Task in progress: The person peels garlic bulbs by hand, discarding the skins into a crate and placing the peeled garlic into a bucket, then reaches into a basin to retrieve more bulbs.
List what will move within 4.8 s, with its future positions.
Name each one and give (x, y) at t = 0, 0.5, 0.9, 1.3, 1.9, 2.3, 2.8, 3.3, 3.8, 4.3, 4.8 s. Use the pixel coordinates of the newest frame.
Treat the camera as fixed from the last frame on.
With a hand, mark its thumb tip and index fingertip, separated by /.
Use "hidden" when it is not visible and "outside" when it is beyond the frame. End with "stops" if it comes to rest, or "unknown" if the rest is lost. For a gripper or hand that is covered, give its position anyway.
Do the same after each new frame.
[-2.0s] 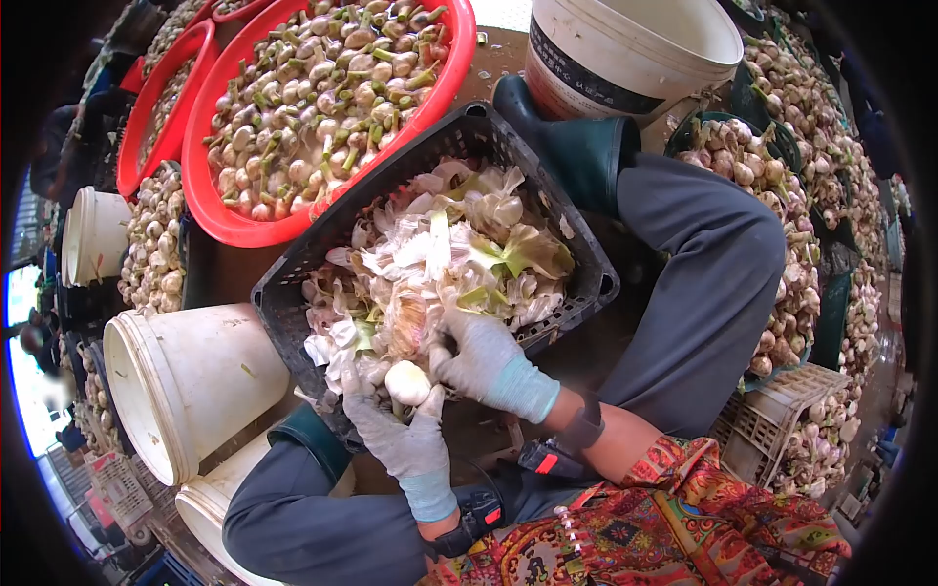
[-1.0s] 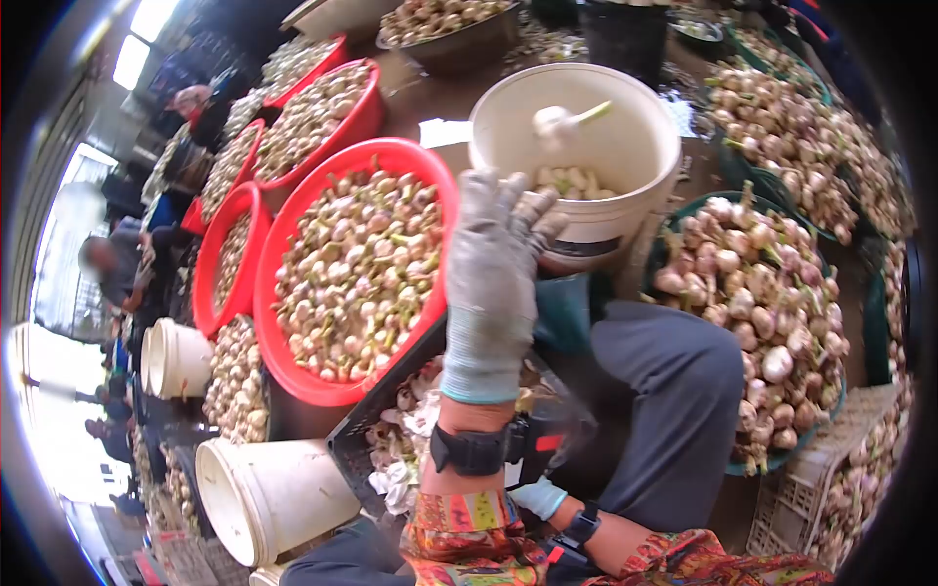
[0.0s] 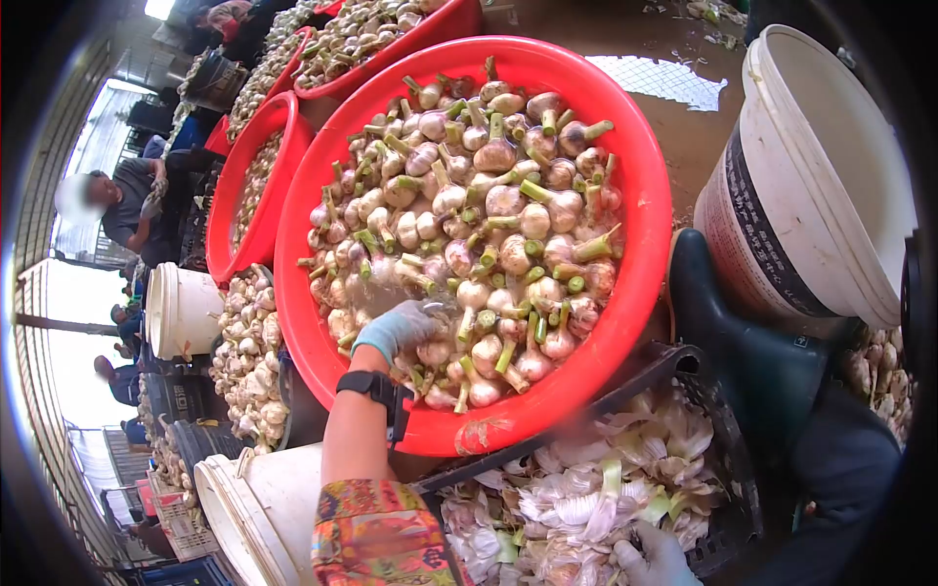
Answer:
garlic bulb with green stem: hidden hidden (368, 304) (543, 567) outside outside outside outside outside outside outside
left hand: (443, 333)/(442, 323) (353, 306)/(321, 282) (372, 307)/(370, 293) (513, 570)/(540, 543) outside outside outside outside outside outside outside
right hand: (626, 543)/(621, 547) (622, 529)/(620, 530) (619, 552)/(615, 552) outside/(611, 585) outside outside outside outside outside outside outside

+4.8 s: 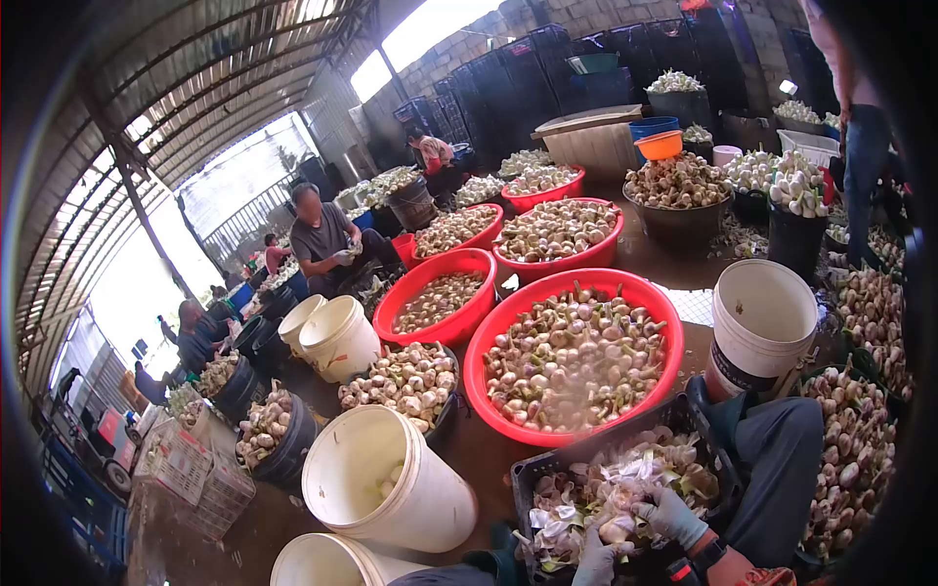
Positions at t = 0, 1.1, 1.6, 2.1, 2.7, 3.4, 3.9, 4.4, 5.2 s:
garlic bulb with green stem: (617, 527) (606, 523) (602, 513) (606, 507) (620, 505) (638, 510) (613, 515) (617, 512) (274, 526)
small dark-handled knife: hidden hidden (670, 473) (631, 510) (663, 492) (693, 475) (664, 483) (652, 492) (645, 498)
left hand: (627, 547)/(616, 516) (605, 524)/(595, 519) (605, 527)/(600, 514) (604, 527)/(588, 511) (623, 523)/(613, 509) (625, 519)/(631, 515) (601, 526)/(613, 524) (609, 524)/(613, 520) (278, 527)/(282, 515)
right hand: (632, 510)/(628, 491) (628, 513)/(634, 513) (658, 475)/(659, 475) (617, 520)/(629, 509) (638, 505)/(641, 494) (679, 476)/(678, 475) (648, 481)/(644, 481) (635, 501)/(636, 495) (642, 503)/(649, 495)

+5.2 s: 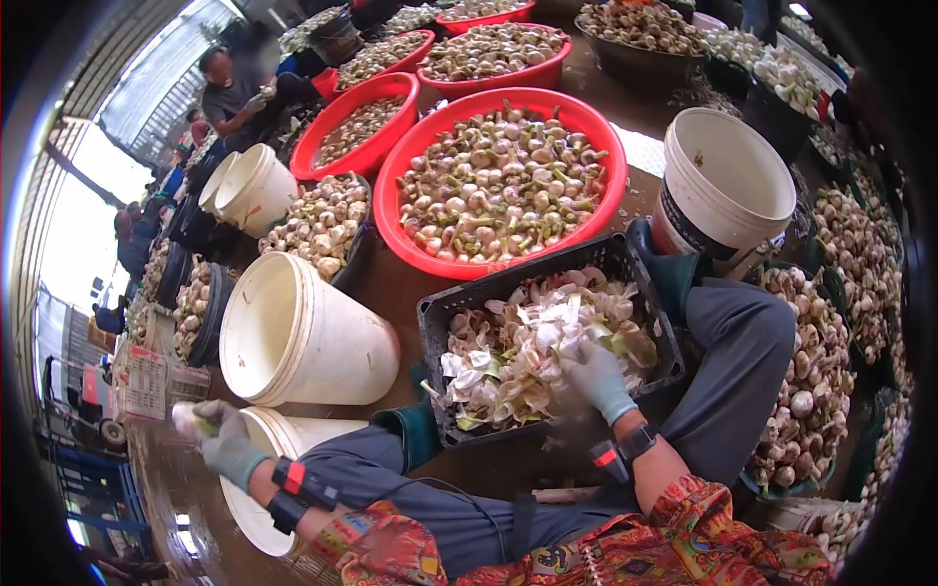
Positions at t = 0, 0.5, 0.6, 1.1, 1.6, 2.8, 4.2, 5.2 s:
garlic bulb with green stem: hidden hidden hidden (456, 194) (528, 345) (512, 383) (518, 373) (539, 362)
left hand: (193, 420)/(193, 404) (439, 191)/(442, 190) (453, 195)/(446, 194) (453, 187)/(453, 189) (535, 349)/(525, 340) (515, 381)/(508, 372) (502, 382)/(503, 352) (526, 387)/(523, 378)
right hand: (564, 362)/(573, 352) (548, 357)/(555, 356) (548, 352)/(552, 353) (552, 351)/(558, 353) (560, 376)/(560, 353) (545, 384)/(532, 397) (596, 335)/(605, 326) (553, 375)/(561, 365)

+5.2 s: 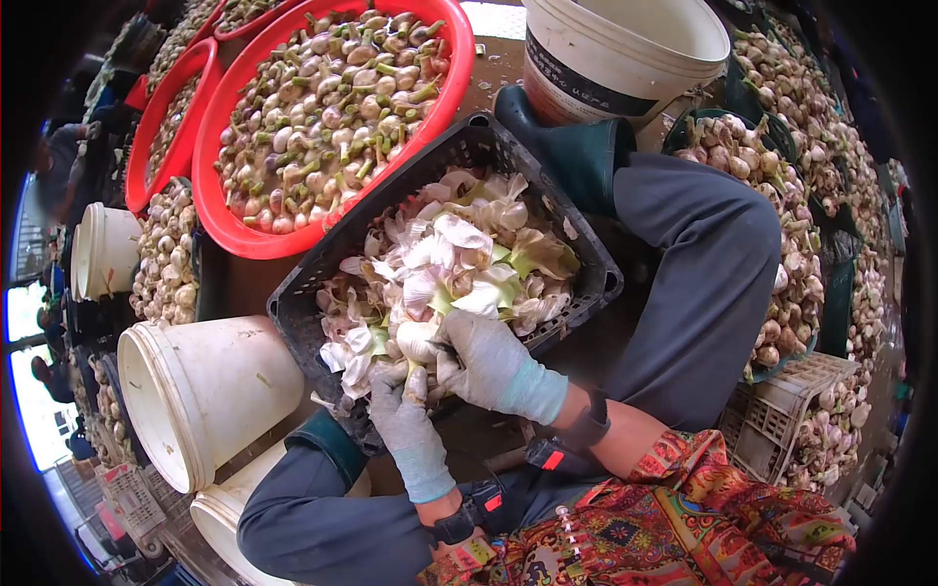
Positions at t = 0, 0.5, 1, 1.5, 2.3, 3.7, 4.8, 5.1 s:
garlic bulb with green stem: (418, 341) (394, 359) (404, 351) (384, 363) hidden hidden hidden hidden
garlic bulb with green stem: hidden hidden hidden hidden hidden (417, 401) (432, 386) (427, 375)
small dark-handled knife: (446, 352) (520, 265) (454, 341) (485, 300) (463, 302) hidden hidden hidden
left hand: (417, 376)/(410, 362) (389, 390)/(398, 366) (396, 378)/(404, 361) (374, 396)/(396, 376) (277, 205)/(275, 191) (392, 370)/(412, 382) (434, 384)/(429, 368) (422, 386)/(420, 361)
right hand: (440, 359)/(446, 343) (497, 276)/(493, 274) (439, 351)/(438, 330) (470, 314)/(474, 298) (446, 302)/(451, 299) (449, 416)/(431, 391) (454, 371)/(446, 349) (455, 325)/(456, 315)

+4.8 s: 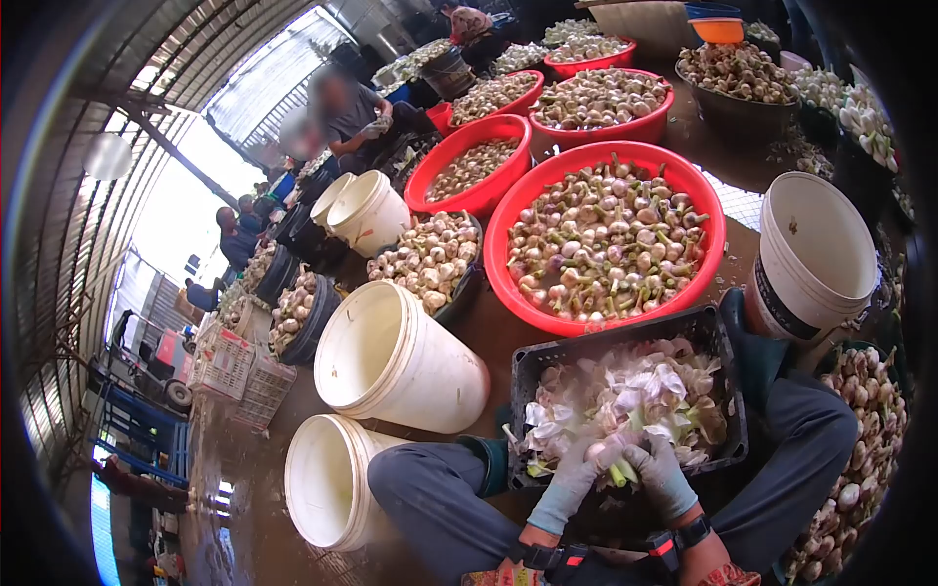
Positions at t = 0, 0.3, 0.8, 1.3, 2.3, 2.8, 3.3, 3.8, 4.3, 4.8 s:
garlic bulb with green stem: (608, 454) (612, 445) (597, 432) (613, 430) hidden hidden hidden hidden hidden hidden
garlic bulb with green stem: hidden hidden hidden hidden hidden (566, 275) (595, 438) (600, 456) (605, 456) (608, 450)
left hand: (615, 450)/(610, 446) (608, 447)/(612, 436) (581, 434)/(595, 424) (610, 448)/(602, 437) (552, 275)/(548, 271) (573, 277)/(568, 272) (604, 439)/(600, 424) (603, 455)/(592, 439) (608, 456)/(605, 442) (593, 454)/(605, 439)
right hand: (629, 450)/(629, 439) (639, 430)/(641, 426) (611, 447)/(620, 441) (635, 438)/(638, 437) (631, 441)/(637, 444) (635, 420)/(634, 427) (615, 458)/(616, 434) (629, 459)/(617, 462) (621, 460)/(622, 458) (634, 437)/(639, 432)

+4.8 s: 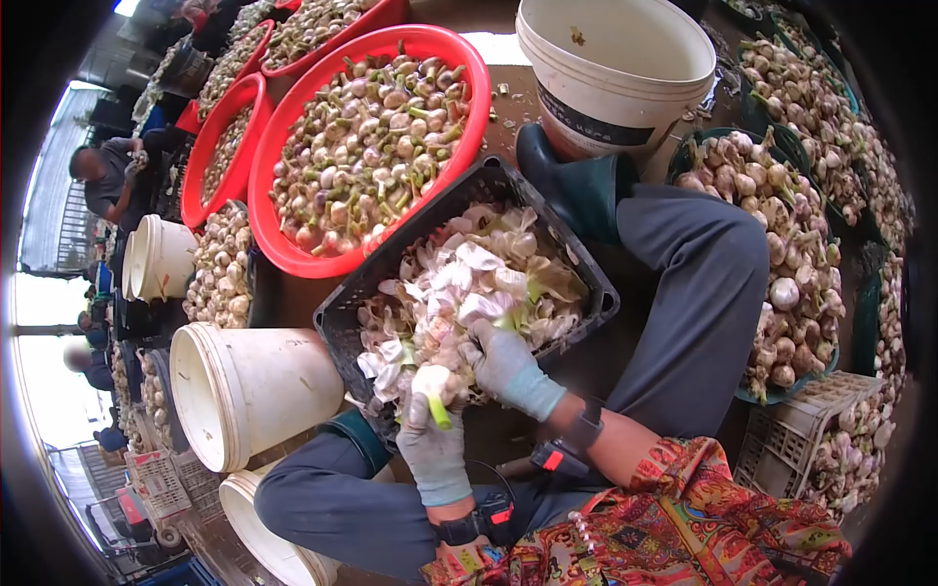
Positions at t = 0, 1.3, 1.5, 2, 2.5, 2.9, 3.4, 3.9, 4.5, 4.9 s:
garlic bulb with green stem: (434, 385) (424, 376) (431, 379) (426, 367) (434, 369) (440, 363) (440, 367) (453, 367) stops
small dark-handled knife: (475, 343) (473, 332) (473, 330) (465, 356) (480, 338) (491, 325) (503, 310) (491, 359) hidden hidden
left hand: (415, 401)/(426, 373) (433, 389)/(420, 362) (440, 393)/(434, 371) (427, 385)/(441, 373) (438, 383)/(449, 389) (434, 381)/(450, 380) (431, 385)/(449, 376) (451, 384)/(467, 383) (452, 386)/(465, 384) (443, 388)/(462, 388)
right hand: (465, 348)/(469, 338) (458, 348)/(457, 320) (454, 340)/(460, 336) (442, 364)/(451, 350) (466, 373)/(469, 360) (471, 367)/(472, 353) (477, 324)/(483, 316) (475, 354)/(480, 345) (472, 359)/(474, 350) (492, 315)/(492, 308)

